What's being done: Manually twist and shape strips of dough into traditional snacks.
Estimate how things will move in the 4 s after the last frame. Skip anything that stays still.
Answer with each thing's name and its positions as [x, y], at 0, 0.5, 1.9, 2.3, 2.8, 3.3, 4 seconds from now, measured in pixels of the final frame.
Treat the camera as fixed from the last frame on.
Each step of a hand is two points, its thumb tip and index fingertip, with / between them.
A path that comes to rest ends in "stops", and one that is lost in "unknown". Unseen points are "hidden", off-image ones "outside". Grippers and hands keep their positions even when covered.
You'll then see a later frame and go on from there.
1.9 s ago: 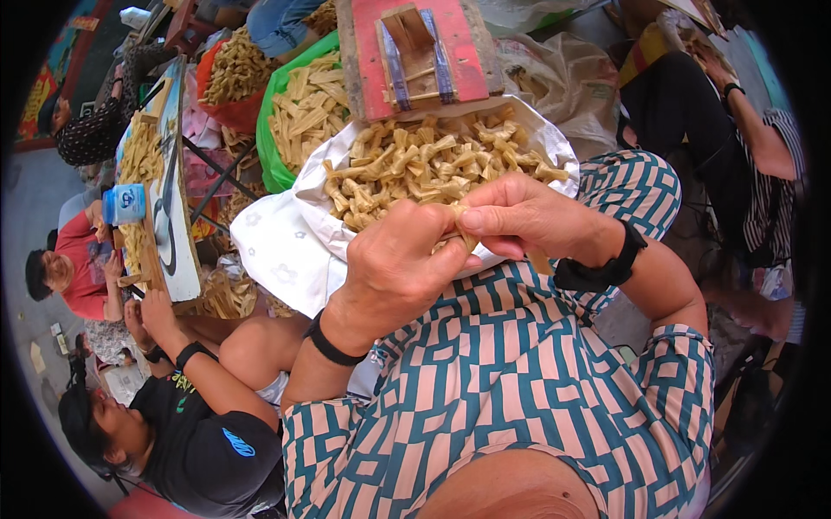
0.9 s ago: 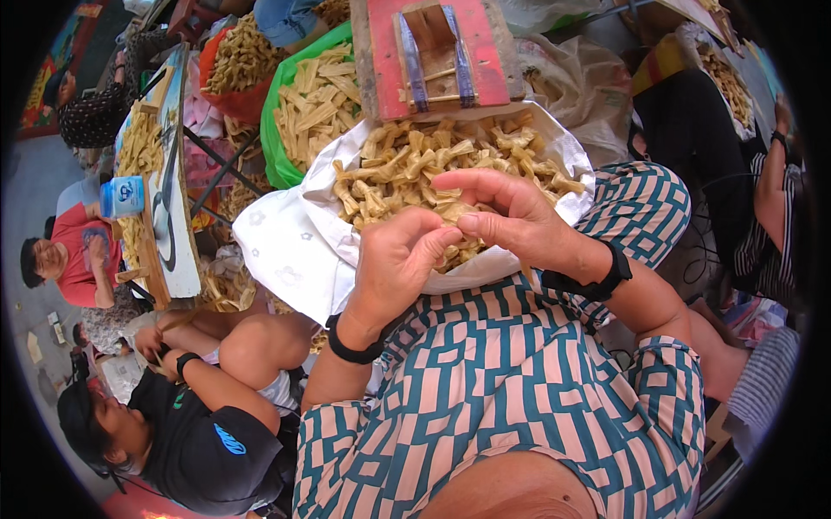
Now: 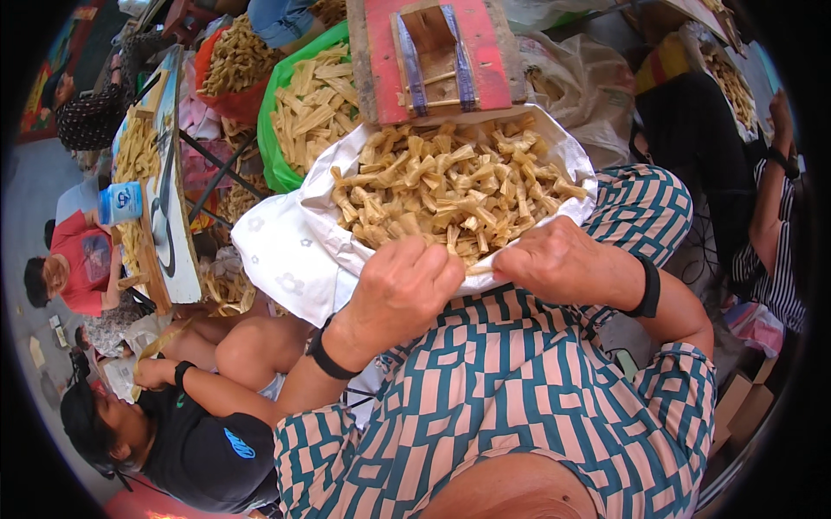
tan dough strip: [478, 269] [474, 249] [472, 222] [478, 233] [472, 234] [470, 241] [447, 242]
left hand: [443, 277]/[447, 264] [441, 228]/[456, 205] [469, 259]/[475, 251] [452, 250]/[462, 226] [463, 257]/[451, 230] [458, 251]/[449, 245] [384, 235]/[389, 221]
right hand: [505, 273]/[509, 266] [492, 317]/[508, 296] [473, 237]/[468, 228] [492, 227]/[480, 232] [474, 231]/[470, 214] [477, 240]/[458, 208] [512, 230]/[511, 221]

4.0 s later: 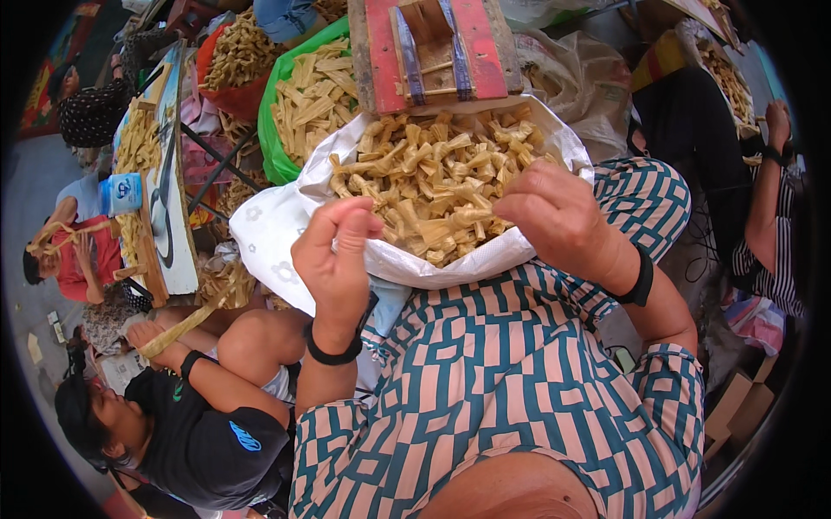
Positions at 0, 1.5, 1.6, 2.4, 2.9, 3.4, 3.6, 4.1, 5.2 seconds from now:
tan dough strip: [441, 224] [492, 73] [505, 97] hidden hidden hidden hidden hidden hidden
white sack of dough knots: [441, 188] [441, 188] [441, 188] [441, 188] [441, 188] [441, 188] [441, 188] [440, 201] [476, 191]
left hand: [379, 217]/[384, 204] [395, 103]/[400, 96] [411, 126]/[416, 116] [423, 225]/[430, 171] [408, 237]/[428, 202] [374, 233]/[385, 190] [321, 193]/[293, 162] [300, 221]/[292, 197] [400, 199]/[396, 157]
right hand: [505, 214]/[504, 205] [505, 80]/[503, 79] [505, 89]/[494, 99] [472, 216]/[447, 166] [464, 231]/[444, 207] [518, 185]/[485, 163] [545, 137]/[553, 114] [530, 181]/[511, 164] [550, 130]/[535, 128]

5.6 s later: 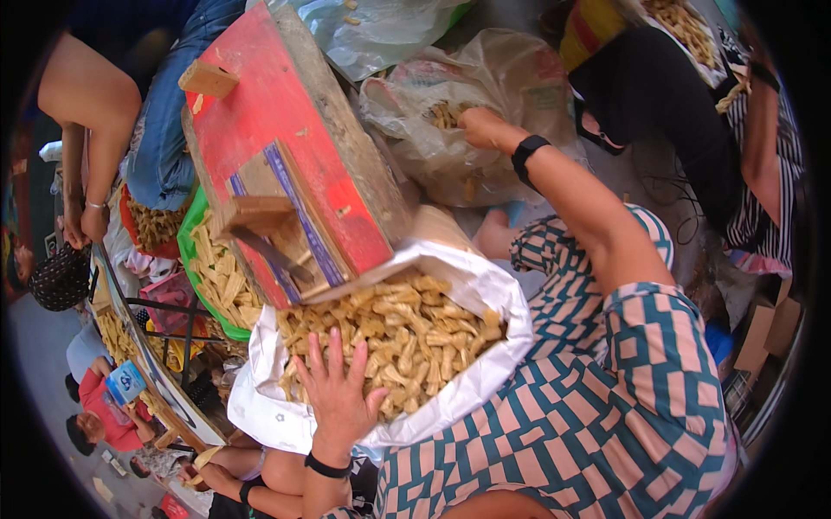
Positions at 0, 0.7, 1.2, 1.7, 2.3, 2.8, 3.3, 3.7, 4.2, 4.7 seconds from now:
translucent plastic bag: [461, 123] [478, 125] [483, 136] stops
bundle of long dough strips: [444, 117] [444, 117] [460, 122] [473, 132] [469, 195] [466, 155] [472, 154] [476, 153] [452, 111] [456, 121]
left hand: [390, 386]/[358, 342] [381, 399]/[355, 363] [380, 397]/[357, 359] [380, 371]/[362, 328] [380, 365]/[362, 323] [381, 364]/[363, 323] [382, 361]/[360, 323] [380, 368]/[361, 328] [386, 372]/[363, 330] [385, 374]/[363, 333]
right hand: [464, 132]/[458, 130] [472, 116]/[474, 97] [463, 148]/[469, 135] [480, 156]/[474, 145] [499, 108]/[491, 97] [512, 144]/[498, 126] unknown

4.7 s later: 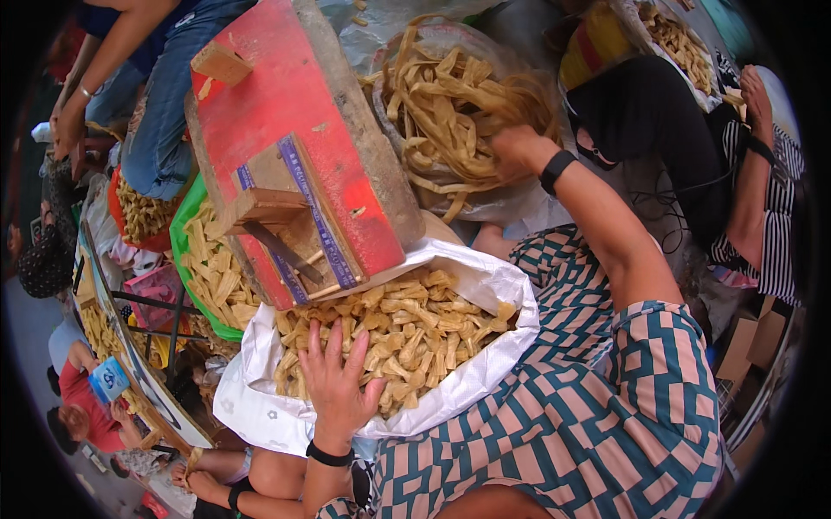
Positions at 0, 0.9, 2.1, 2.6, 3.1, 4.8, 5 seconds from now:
tan dough strip: hidden [536, 89] [486, 373] [365, 386] [349, 364] [404, 392] [397, 427]
left hand: [386, 373]/[366, 331] [380, 379]/[358, 333] [310, 481]/[304, 478] [301, 392]/[302, 386] [281, 383]/[279, 377] [399, 418]/[398, 418] [369, 425]/[368, 426]
right hand: [503, 148]/[501, 137] [547, 52]/[543, 59] [667, 99]/[658, 78] [444, 326]/[427, 328] [364, 360]/[359, 357] [406, 409]/[413, 407] [406, 428]/[406, 419]

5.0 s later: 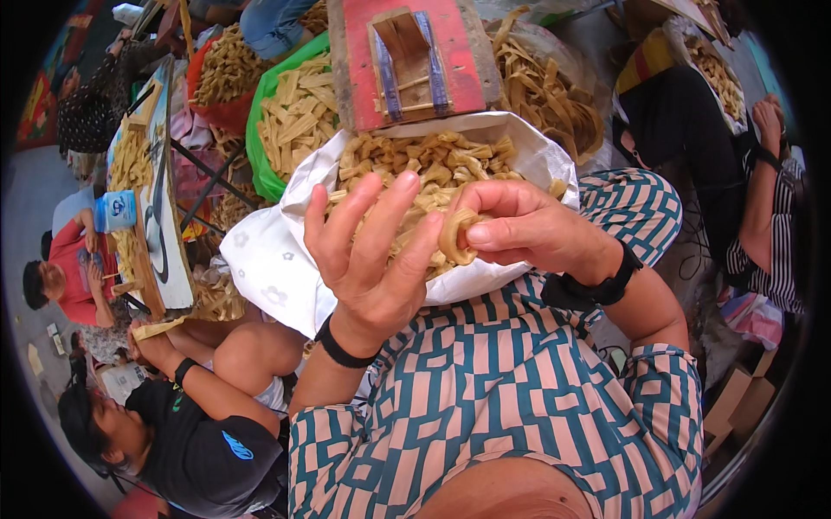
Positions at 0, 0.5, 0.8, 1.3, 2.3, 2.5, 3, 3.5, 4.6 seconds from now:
tan dough strip: [457, 235] [452, 226] [435, 220] [467, 232] [443, 92] [433, 155] [427, 171] [461, 187] [434, 196]
left hand: [422, 232]/[429, 214] [458, 252]/[449, 239] [395, 221]/[393, 220] [444, 237]/[452, 207] [379, 107]/[385, 102] [416, 153]/[432, 169] [442, 262]/[434, 238] [443, 207]/[448, 187] [398, 197]/[393, 195]
right hand: [472, 228]/[468, 232] [458, 233]/[432, 192] [482, 223]/[457, 184] [502, 231]/[503, 226] [476, 89]/[464, 71] [450, 136]/[435, 117] [463, 198]/[465, 219] [476, 190]/[474, 193] [470, 192]/[441, 136]

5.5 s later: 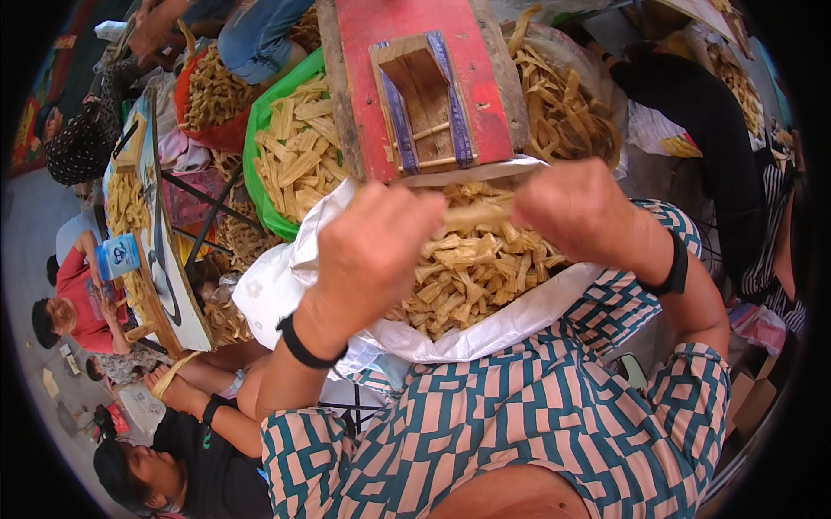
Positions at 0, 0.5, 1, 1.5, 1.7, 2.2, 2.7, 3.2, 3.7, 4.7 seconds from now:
tan dough strip: [474, 215] [507, 78] [477, 301] [479, 326] [502, 326] [497, 312] [480, 303] [452, 275] [486, 293] [452, 267]
left hand: [423, 218]/[429, 201] [396, 149]/[395, 136] [445, 303]/[456, 315] [473, 375]/[470, 366] [477, 355]/[483, 350] [457, 338]/[471, 336] [467, 317]/[460, 305] [363, 264]/[369, 252] [445, 296]/[453, 283] [440, 264]/[455, 261]
right hand: [520, 214]/[531, 208] [522, 94]/[527, 89] [509, 272]/[505, 261] [506, 370]/[480, 356] [498, 349]/[489, 350] [503, 322]/[499, 300] [488, 319]/[457, 270] [498, 283]/[507, 277] [527, 289]/[530, 287] [480, 249]/[455, 228]

